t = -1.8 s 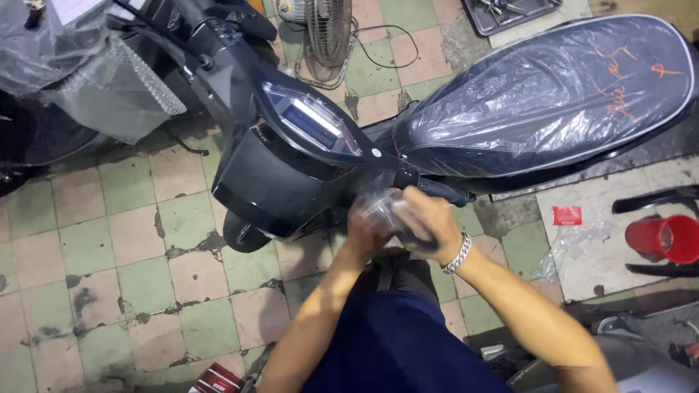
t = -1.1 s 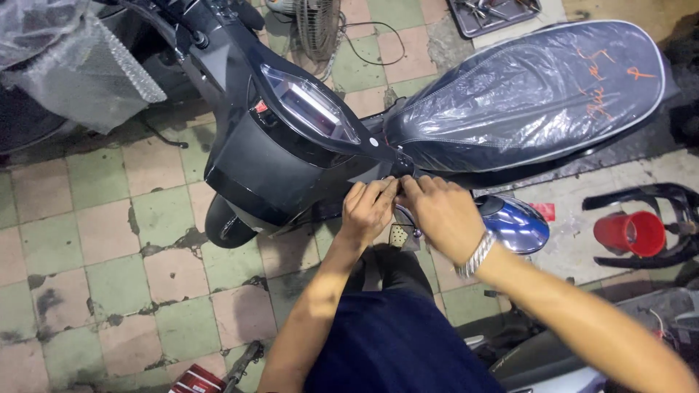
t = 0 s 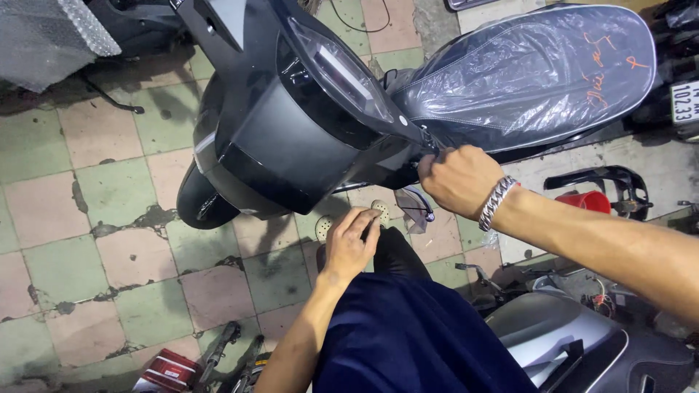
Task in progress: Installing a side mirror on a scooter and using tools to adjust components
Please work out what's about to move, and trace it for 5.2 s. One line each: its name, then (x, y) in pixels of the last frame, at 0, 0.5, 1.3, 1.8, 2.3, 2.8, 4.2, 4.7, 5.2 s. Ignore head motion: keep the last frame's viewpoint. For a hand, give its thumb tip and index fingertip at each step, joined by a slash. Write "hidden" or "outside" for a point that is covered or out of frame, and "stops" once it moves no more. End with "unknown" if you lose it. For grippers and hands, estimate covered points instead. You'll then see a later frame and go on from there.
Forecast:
oval chrome side mirror with black stem: (502, 252) (482, 268) (487, 116) (572, 127) (547, 198) (520, 233) (538, 206) (439, 190) (538, 199)
left hand: (379, 217)/(380, 214) (388, 210)/(391, 207) (469, 152)/(454, 145) (480, 164)/(487, 140) (448, 174)/(464, 168) (427, 161)/(452, 164) (488, 233)/(493, 217) (461, 225)/(405, 221) (620, 195)/(585, 182)
right hand: (439, 182)/(440, 180) (428, 173)/(434, 178) (431, 174)/(411, 165) (664, 111)/(553, 83) (557, 190)/(543, 168) (576, 206)/(539, 173) (612, 190)/(599, 179) (550, 215)/(520, 207) (477, 156)/(461, 157)

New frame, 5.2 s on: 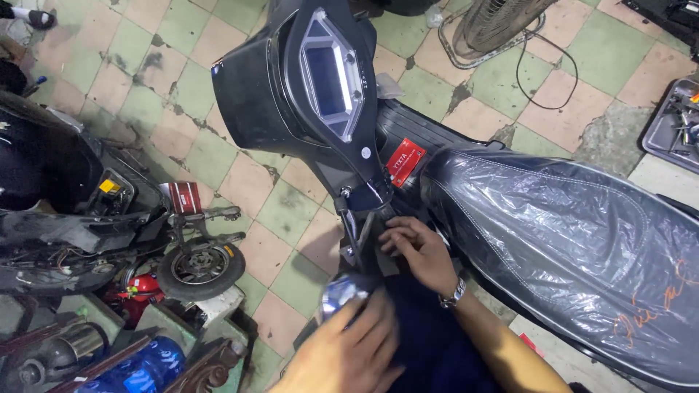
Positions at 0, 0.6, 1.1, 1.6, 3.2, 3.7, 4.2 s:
oval chrome side mirror with black stem: (347, 290) (253, 248) (239, 225) (360, 293) (270, 167) (274, 265) (324, 161)
left hand: (404, 360)/(396, 321) (230, 279)/(197, 280) (244, 220)/(178, 208) (441, 361)/(409, 334) (282, 204)/(241, 164) (275, 290)/(244, 259) (338, 213)/(309, 160)

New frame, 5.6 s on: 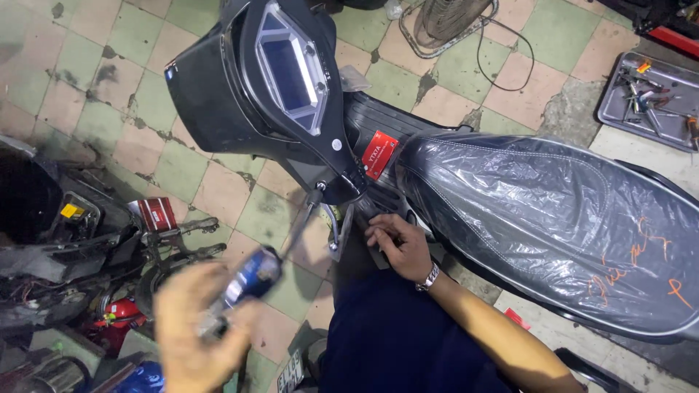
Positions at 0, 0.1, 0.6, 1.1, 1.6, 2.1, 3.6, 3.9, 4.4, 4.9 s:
oval chrome side mirror with black stem: (256, 275) (227, 246) (404, 242) (348, 303) (352, 284) (366, 288) (352, 283) (355, 279) (351, 283) (342, 281)
left hand: (261, 302)/(233, 275) (205, 266)/(168, 249) (402, 267)/(397, 210) (356, 301)/(373, 290) (311, 259)/(340, 245) (361, 246)/(377, 260) (325, 187)/(316, 183) (318, 188)/(317, 182) (319, 187)/(317, 180) (324, 184)/(314, 181)
right hand: (377, 228)/(369, 221) (377, 229)/(369, 221) (378, 229)/(371, 219) (351, 350)/(365, 240) (344, 311)/(349, 271) (377, 318)/(352, 380) (340, 252)/(333, 225) (312, 222)/(326, 249) (315, 226)/(320, 251) (301, 224)/(310, 248)

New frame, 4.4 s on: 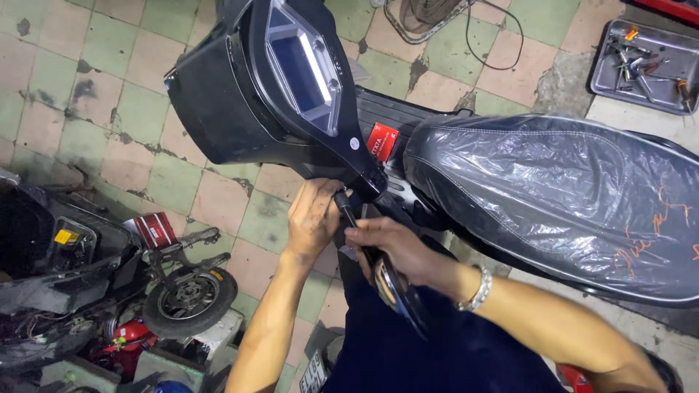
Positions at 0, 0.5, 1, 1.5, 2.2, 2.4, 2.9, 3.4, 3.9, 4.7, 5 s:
oval chrome side mirror with black stem: (393, 284) (384, 284) (418, 268) (397, 285) (378, 278) (396, 264) stops
left hand: (348, 188)/(345, 181) (351, 184)/(341, 183) (353, 182)/(346, 180) (346, 183)/(349, 180) (369, 254)/(359, 238) (404, 289)/(402, 275) (657, 363)/(645, 358) outside outside outside outside
right hand: (347, 229)/(355, 254) (335, 230)/(348, 254) (355, 222)/(371, 239) (351, 223)/(357, 247) (409, 334)/(392, 265) (443, 360)/(426, 261) outside outside outside outside outside

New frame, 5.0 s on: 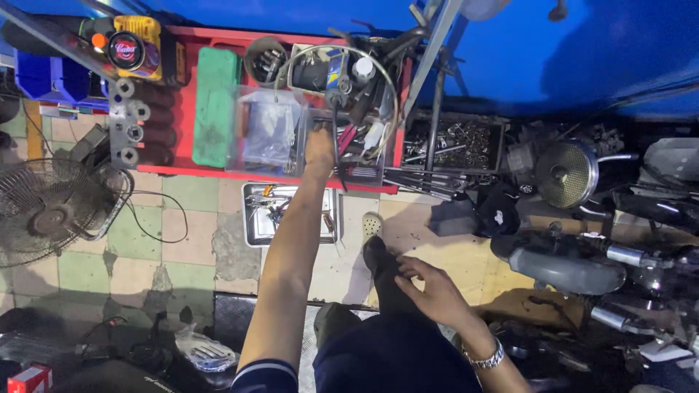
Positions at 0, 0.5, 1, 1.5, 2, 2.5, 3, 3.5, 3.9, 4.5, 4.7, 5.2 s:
silver open-end wrench: hidden (324, 156) (319, 228) (146, 339) outside outside outside outside outside outside outside outside
left hand: (322, 135)/(328, 131) (324, 175)/(321, 172) (318, 244)/(320, 237) (197, 360)/(201, 357) outside outside outside outside outside outside outside outside
right hand: (399, 281)/(397, 258) (404, 262)/(399, 241) (340, 255)/(334, 246) (157, 347)/(169, 349) outside outside outside outside outside outside outside outside

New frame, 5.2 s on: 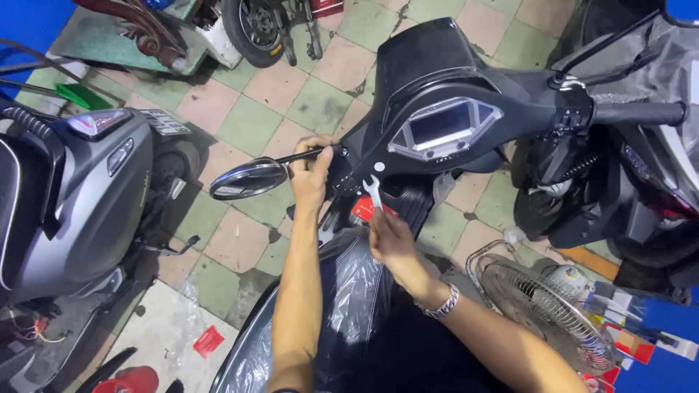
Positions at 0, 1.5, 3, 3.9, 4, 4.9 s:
oval chrome side mirror with black stem: (257, 177) (240, 177) stops
silver open-end wrench: (376, 198) (503, 329) outside hidden hidden hidden
left hand: (331, 145)/(326, 143) (453, 289)/(451, 281) outside outside outside (433, 382)/(426, 375)
right hand: (378, 206)/(374, 236) (511, 329)/(485, 343) outside outside outside (442, 385)/(437, 377)

